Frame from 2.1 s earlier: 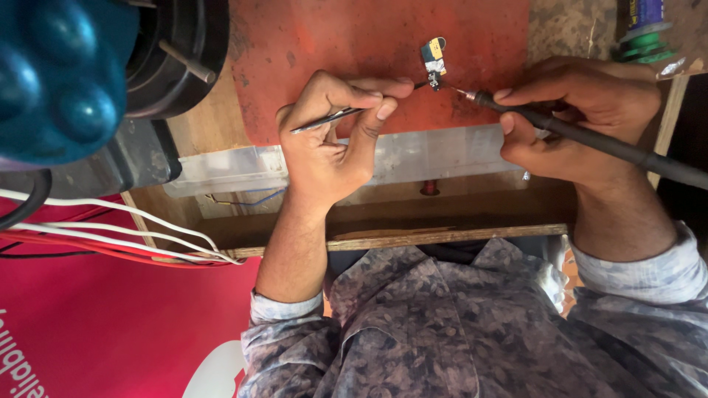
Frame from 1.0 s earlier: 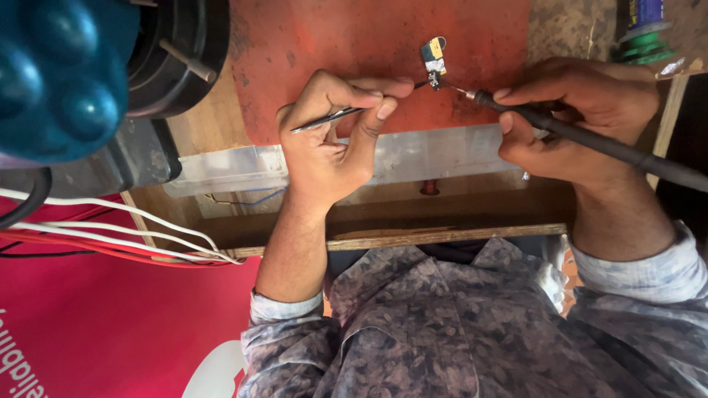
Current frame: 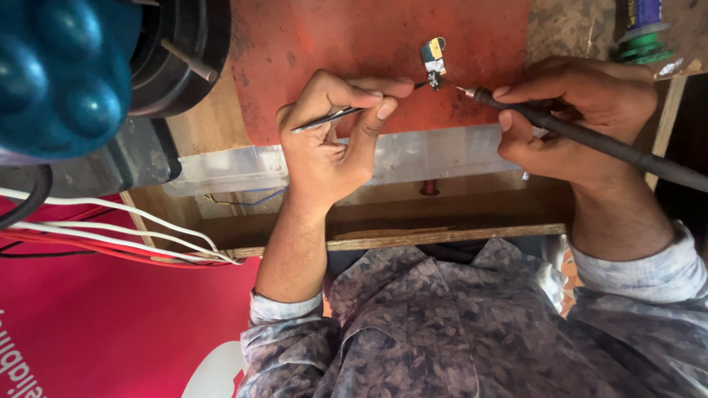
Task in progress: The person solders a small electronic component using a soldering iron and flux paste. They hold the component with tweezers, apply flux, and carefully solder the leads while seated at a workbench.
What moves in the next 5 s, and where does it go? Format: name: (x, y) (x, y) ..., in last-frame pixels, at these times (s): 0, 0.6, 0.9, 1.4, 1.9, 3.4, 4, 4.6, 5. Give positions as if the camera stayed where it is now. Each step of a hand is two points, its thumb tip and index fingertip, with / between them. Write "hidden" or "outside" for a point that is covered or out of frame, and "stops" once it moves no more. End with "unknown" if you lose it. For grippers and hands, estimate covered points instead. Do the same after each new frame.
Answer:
black soldering iron: (586, 137) (587, 135) (603, 128) (594, 140) (593, 140) (594, 140) (673, 147) hidden hidden
metal tweezers: (353, 108) (353, 109) (356, 111) (355, 114) (353, 113) (356, 112) (328, 119) (205, 131) (294, 74)
small electronic component board: (434, 62) (433, 62) (435, 63) (433, 67) (435, 64) (435, 64) (420, 73) stops
left hand: (386, 99)/(370, 104) (385, 100)/(370, 103) (387, 100)/(369, 100) (384, 100)/(369, 96) (385, 98)/(368, 97) (387, 97)/(369, 98) (356, 90)/(336, 86) (204, 130)/(198, 86) (335, 106)/(349, 80)
right hand: (493, 111)/(507, 88) (496, 109)/(510, 88) (531, 99)/(547, 77) (496, 106)/(510, 87) (495, 105)/(508, 84) (501, 104)/(511, 86) (637, 76)/(656, 54) unknown

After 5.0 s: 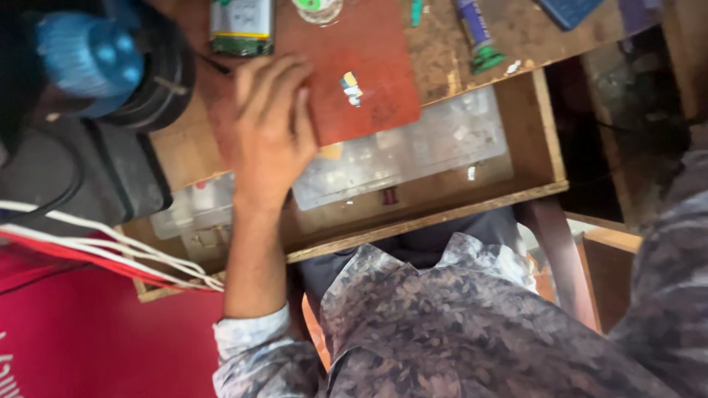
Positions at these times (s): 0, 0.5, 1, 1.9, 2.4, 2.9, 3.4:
small electronic component board: (352, 88) (411, 66) (377, 49) (398, 52) (392, 55) (382, 70) (380, 70)
grimy plastic bottle with nozzle: hidden hidden hidden (544, 98) (500, 87) (515, 92) (490, 97)
left hand: (299, 96)/(305, 68) (392, 68)/(414, 47) (363, 60)/(365, 32) (387, 63)/(383, 45) (380, 66)/(375, 49) (374, 84)/(363, 73) (367, 84)/(363, 71)
right hand: (667, 33)/(687, 26) (580, 71)/(602, 55) (542, 78)/(566, 55) (515, 116)/(557, 79) (489, 113)/(522, 73) (493, 112)/(535, 69) (475, 119)/(507, 79)

